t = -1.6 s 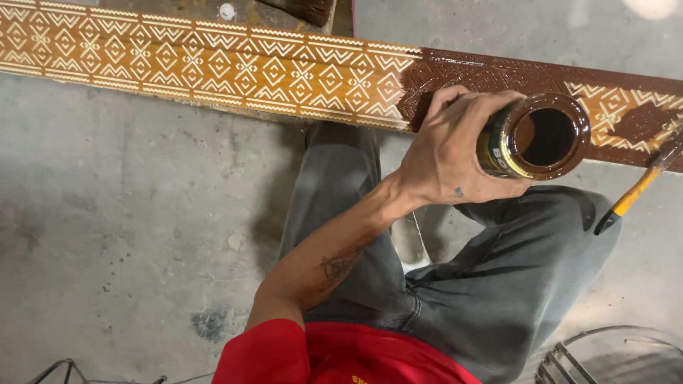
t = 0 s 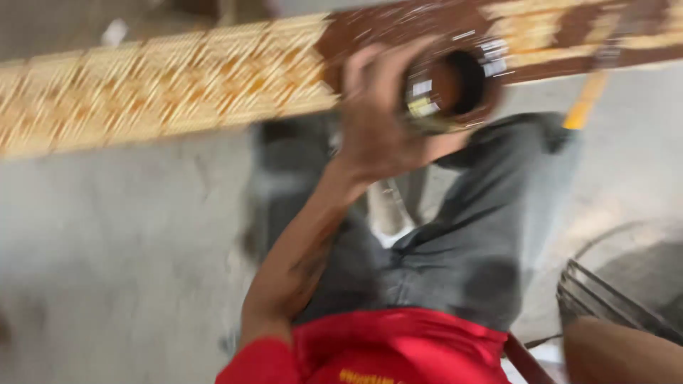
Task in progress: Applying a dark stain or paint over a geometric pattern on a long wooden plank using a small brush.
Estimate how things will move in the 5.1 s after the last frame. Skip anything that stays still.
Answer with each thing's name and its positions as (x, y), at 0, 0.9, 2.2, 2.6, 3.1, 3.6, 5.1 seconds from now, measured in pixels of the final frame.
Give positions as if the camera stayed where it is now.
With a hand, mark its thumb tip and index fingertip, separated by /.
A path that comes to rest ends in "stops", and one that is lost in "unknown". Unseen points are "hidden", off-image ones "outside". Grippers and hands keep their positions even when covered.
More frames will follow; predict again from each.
small open can of brown paint: (452, 85) (445, 114) (532, 49) (527, 67) (527, 51) (512, 35) (502, 26)
small paintbrush with yellow and black handle: (593, 85) (589, 96) outside outside outside outside (662, 84)
left hand: (464, 131)/(429, 43) (469, 144)/(444, 80) (529, 92)/outside (523, 109)/(522, 15) (527, 94)/(523, 5) (518, 82)/outside (517, 65)/outside

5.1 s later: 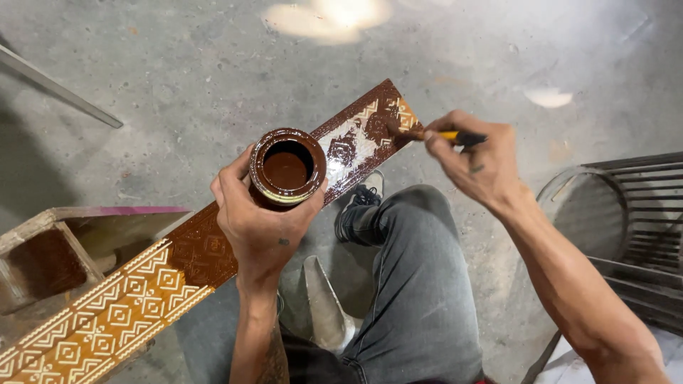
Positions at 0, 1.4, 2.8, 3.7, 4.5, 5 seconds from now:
small open can of brown paint: (287, 169) (283, 167) (284, 161) (317, 166) (277, 163) (276, 165)
small paintbrush with yellow and black handle: (438, 135) (437, 80) (440, 93) (390, 145) (465, 102) (448, 104)
left hand: (322, 183)/(263, 153) (321, 181)/(261, 143) (322, 176)/(261, 137) (333, 186)/(277, 140) (309, 175)/(250, 139) (309, 177)/(246, 141)
right hand: (432, 131)/(431, 128) (433, 81)/(433, 84) (438, 92)/(442, 91) (373, 149)/(386, 143) (462, 103)/(459, 90) (439, 110)/(437, 102)

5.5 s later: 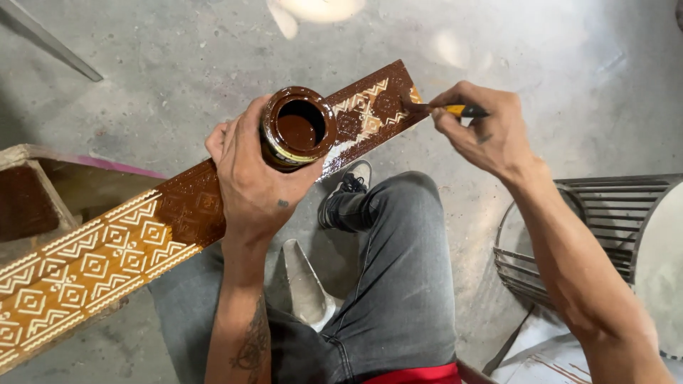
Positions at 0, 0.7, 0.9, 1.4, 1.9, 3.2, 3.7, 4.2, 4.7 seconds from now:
small open can of brown paint: (297, 128) (297, 127) (298, 121) (297, 124) (297, 123) (300, 118) (295, 121) (297, 124) (323, 135)
small paintbrush with yellow and black handle: (444, 110) (455, 100) (466, 90) (461, 99) (476, 89) (446, 118) (467, 79) (465, 93) (474, 134)
left hand: (324, 150)/(270, 100) (325, 143)/(272, 96) (328, 142)/(273, 96) (327, 142)/(271, 95) (326, 143)/(270, 96) (328, 137)/(271, 95) (325, 138)/(271, 97) (328, 143)/(273, 93) (342, 161)/(296, 104)
right hand: (440, 108)/(438, 106) (457, 90)/(459, 95) (465, 84)/(467, 91) (456, 95)/(459, 98) (471, 78)/(471, 88) (440, 116)/(443, 111) (464, 78)/(463, 79) (465, 93)/(463, 93) (466, 135)/(469, 121)

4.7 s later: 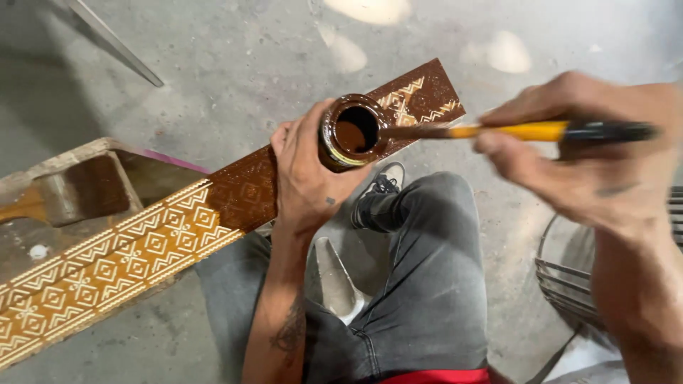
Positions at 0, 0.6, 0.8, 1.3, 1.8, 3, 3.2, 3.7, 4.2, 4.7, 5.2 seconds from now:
small open can of brown paint: (351, 132) (355, 135) (355, 133) (309, 124) stops
small paintbrush with yellow and black handle: (507, 131) (458, 108) (478, 100) (516, 101) (501, 108) (492, 105) (495, 108) (495, 107) (499, 106) (493, 113) (493, 113)
left hand: (369, 157)/(325, 102) (374, 163)/(328, 106) (375, 164)/(329, 105) (343, 147)/(286, 96) (345, 150)/(294, 97) (342, 148)/(287, 100) stops
right hand: (498, 132)/(502, 117) (447, 92)/(459, 107) (471, 77)/(482, 97) (517, 95)/(510, 93) (499, 103)/(498, 104) (489, 100)/(490, 103) (492, 103)/(491, 104) (493, 102)/(493, 103) (494, 108)/(495, 100) (488, 114)/(487, 109) (490, 114)/(488, 111)

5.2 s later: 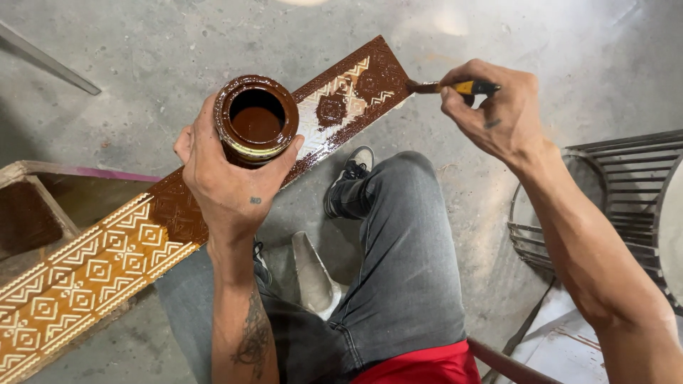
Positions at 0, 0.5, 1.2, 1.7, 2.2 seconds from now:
small paintbrush with yellow and black handle: (452, 87) (472, 76) (460, 84) (452, 74) (437, 73)
right hand: (449, 88)/(448, 85) (465, 75)/(464, 71) (452, 83)/(450, 81) (446, 71)/(450, 72) (433, 64)/(436, 71)

